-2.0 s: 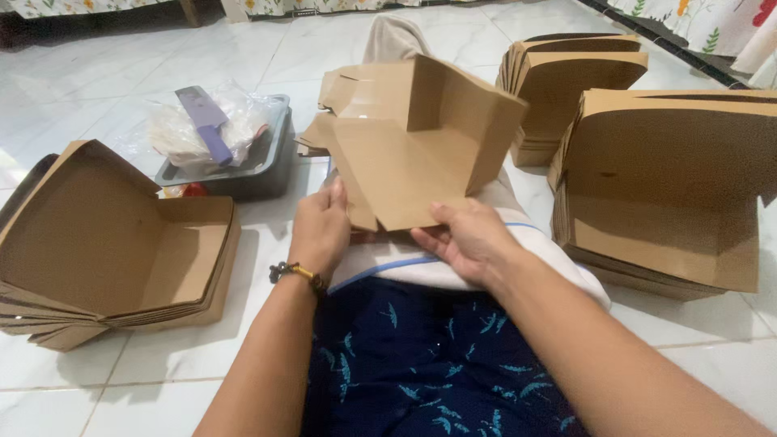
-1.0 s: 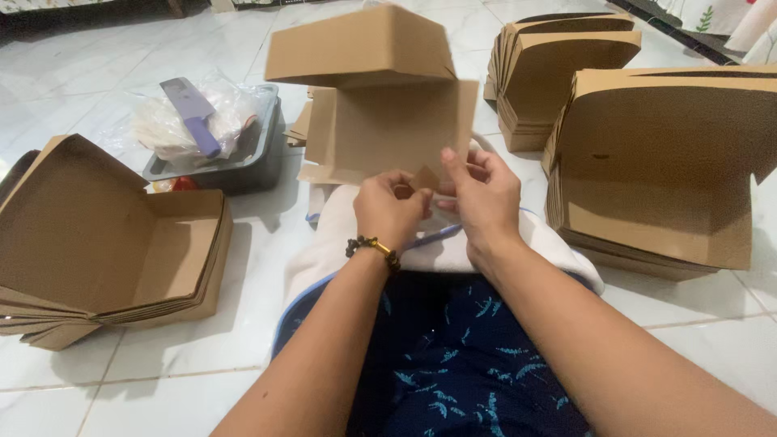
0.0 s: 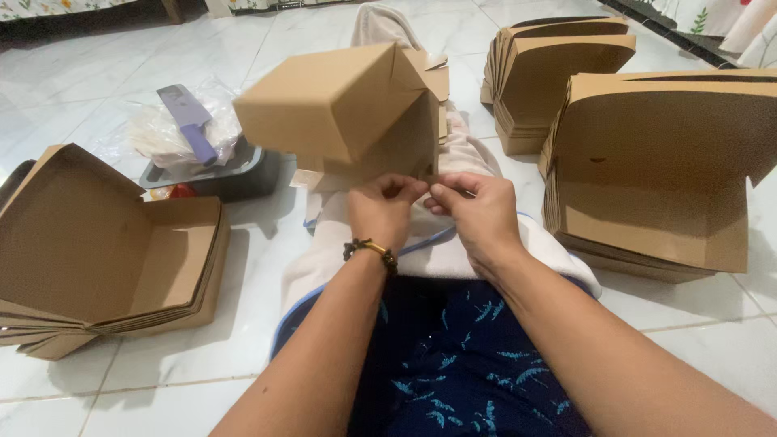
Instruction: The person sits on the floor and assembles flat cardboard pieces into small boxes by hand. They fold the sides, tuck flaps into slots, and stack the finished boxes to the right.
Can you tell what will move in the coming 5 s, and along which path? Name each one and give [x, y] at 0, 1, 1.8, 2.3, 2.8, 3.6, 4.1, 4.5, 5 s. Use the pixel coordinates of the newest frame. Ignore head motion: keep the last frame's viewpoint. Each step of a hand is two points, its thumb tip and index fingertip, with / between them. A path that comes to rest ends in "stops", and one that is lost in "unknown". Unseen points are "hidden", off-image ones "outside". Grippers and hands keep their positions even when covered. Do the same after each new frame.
brown cardboard clamshell box: [346, 118] [338, 114] [368, 100] [356, 104] [335, 104] [285, 109] [259, 130] [274, 127] [326, 104]
left hand: [422, 186]/[417, 186] [436, 161]/[443, 156] [404, 149]/[398, 143] [443, 136]/[435, 121] [414, 82]/[411, 74] [365, 76]/[366, 79] [362, 89]/[362, 75] [373, 102]/[369, 100] [392, 99]/[403, 113]
right hand: [435, 189]/[429, 186] [439, 175]/[448, 156] [414, 171]/[446, 126] [457, 163]/[452, 156] [437, 82]/[437, 83] [389, 79]/[389, 70] [383, 96]/[379, 84] [393, 120]/[386, 90] [396, 111]/[403, 98]

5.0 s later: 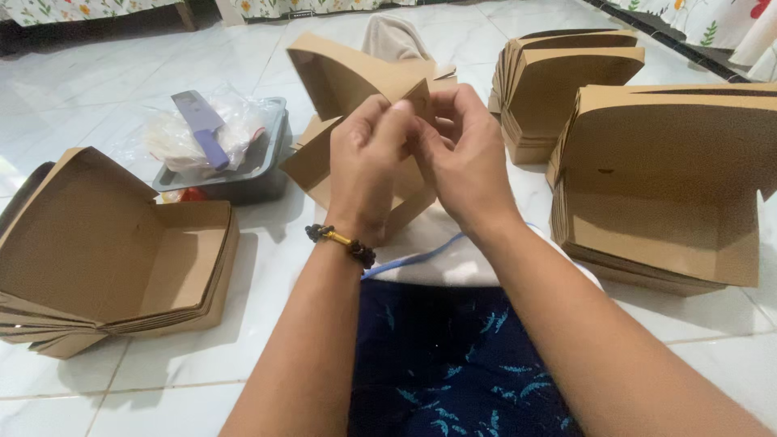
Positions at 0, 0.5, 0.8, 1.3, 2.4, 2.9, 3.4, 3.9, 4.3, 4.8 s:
brown cardboard clamshell box: [340, 112] [404, 159] [412, 221] [437, 238] [388, 150] [328, 146] [365, 159] [380, 176] [370, 187] [412, 170]
left hand: [405, 109]/[415, 122] [371, 77]/[388, 87] [305, 136]/[315, 142] [371, 169]/[358, 156] [315, 136]/[350, 138] [241, 138]/[297, 106] [264, 122]/[262, 116] [261, 149]/[283, 134] [256, 163]/[282, 143] [354, 182]/[333, 170]
right hand: [408, 119]/[415, 108] [452, 140]/[441, 132] [473, 163]/[462, 153] [492, 135]/[485, 141] [506, 112]/[516, 103] [396, 146]/[388, 186] [434, 146]/[424, 141] [401, 81]/[399, 120] [360, 98]/[378, 115] [334, 117]/[344, 115]

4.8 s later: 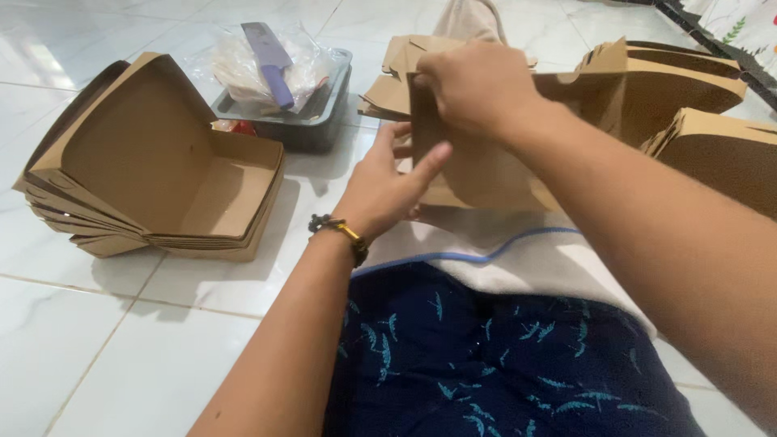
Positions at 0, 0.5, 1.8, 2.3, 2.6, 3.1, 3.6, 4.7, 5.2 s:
brown cardboard clamshell box: [498, 152] [581, 84] outside outside outside outside stops
die-cut cardboard box blank: [398, 75] [398, 75] [398, 75] [398, 75] [398, 75] [398, 75] [398, 75] [509, 74] [553, 94]
left hand: [427, 150]/[402, 134] [445, 111]/[440, 100] [655, 241]/[643, 223] [664, 252]/[631, 214] [664, 265]/[622, 223] [603, 233]/[589, 221] [488, 145]/[514, 118] [477, 147]/[475, 140] [501, 153]/[495, 155]
right hand: [423, 78]/[432, 79] [485, 232]/[491, 146] [748, 298]/[698, 266] [730, 242]/[715, 224] [669, 275]/[705, 276] [718, 249]/[723, 243] [567, 161]/[555, 155] [522, 173]/[518, 155] [568, 142]/[536, 156]

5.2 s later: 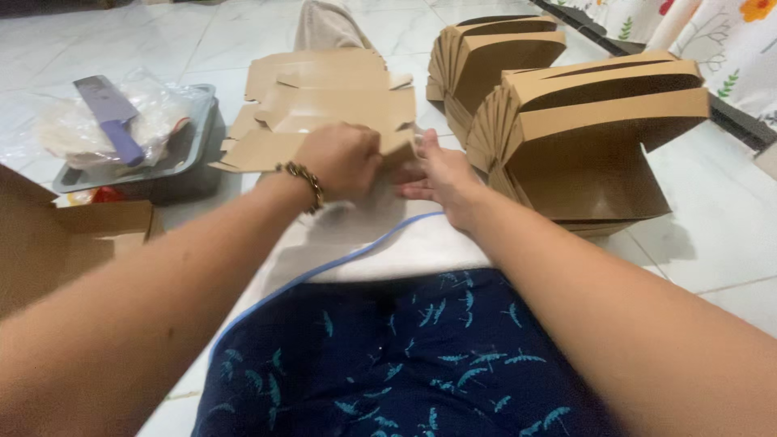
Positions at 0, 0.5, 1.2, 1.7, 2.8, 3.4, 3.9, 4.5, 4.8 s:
die-cut cardboard box blank: [325, 119] [329, 136] [326, 136] [327, 136] [330, 112] [319, 115] [344, 139] [308, 156] [295, 165]
left hand: [372, 161]/[368, 164] [382, 188]/[380, 177] [399, 186]/[387, 181] [405, 175]/[409, 166] [283, 103]/[290, 86] [328, 198]/[339, 186] [343, 213]/[328, 182] [188, 197]/[185, 177] [357, 218]/[340, 157]
right hand: [430, 135]/[412, 152] [423, 162]/[402, 161] [420, 165]/[409, 166] [412, 170]/[405, 161] [417, 155]/[430, 138] [388, 123]/[374, 149] [423, 148]/[412, 129] [426, 154]/[420, 129] [398, 160]/[406, 134]

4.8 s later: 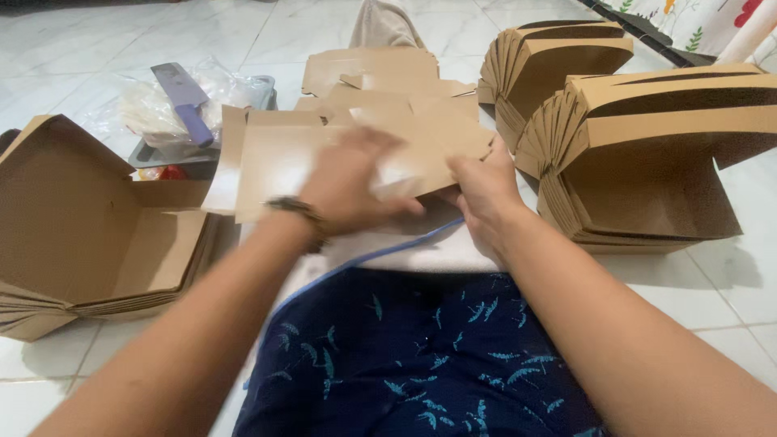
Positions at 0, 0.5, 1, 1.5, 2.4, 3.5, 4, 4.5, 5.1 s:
die-cut cardboard box blank: [352, 152] [310, 206] [317, 210] [323, 206] [358, 232] [368, 244] [353, 243] [363, 239] [315, 212]
left hand: [405, 207]/[392, 147] [395, 151]/[397, 155] [428, 159]/[421, 157] [421, 149]/[413, 150] [417, 130]/[413, 123] [416, 107]/[413, 86] [433, 138]/[432, 93] [422, 166]/[420, 113] [418, 148]/[416, 119]
right hand: [448, 154]/[458, 129] [504, 115]/[470, 136] [451, 156]/[461, 139] [436, 152]/[456, 129] [445, 123]/[418, 109] [430, 103]/[428, 80] [436, 127]/[431, 75] [433, 138]/[428, 78] [434, 103]/[430, 108]

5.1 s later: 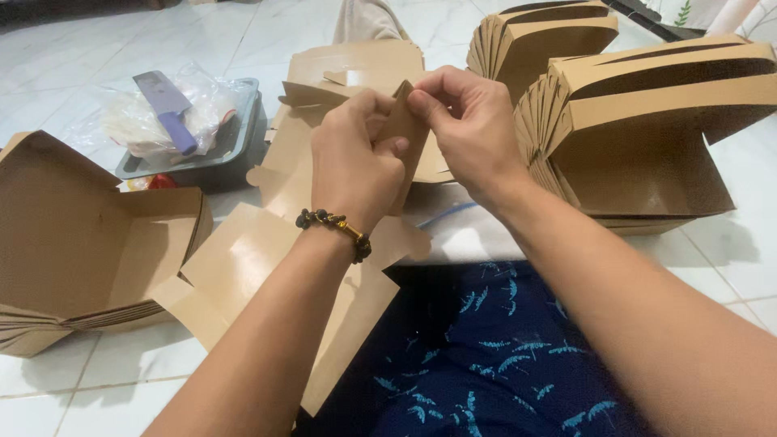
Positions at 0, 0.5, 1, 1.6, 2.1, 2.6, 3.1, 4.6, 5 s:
die-cut cardboard box blank: [297, 212] [338, 235] [342, 181] [351, 176] [258, 91] [354, 127] [363, 126] [360, 126] [368, 103]
left hand: [398, 142]/[393, 112] [401, 153]/[397, 145] [359, 100]/[364, 103] [375, 128]/[362, 130] [368, 66]/[350, 61] [382, 161]/[376, 151] [392, 166]/[382, 153] [401, 139]/[394, 130] [323, 166]/[321, 177]
right hand: [410, 96]/[407, 101] [408, 97]/[401, 99] [396, 186]/[380, 177] [399, 142]/[400, 156] [382, 92]/[385, 103] [404, 162]/[416, 165] [408, 159]/[423, 160] [420, 140]/[417, 186] [494, 98]/[444, 129]

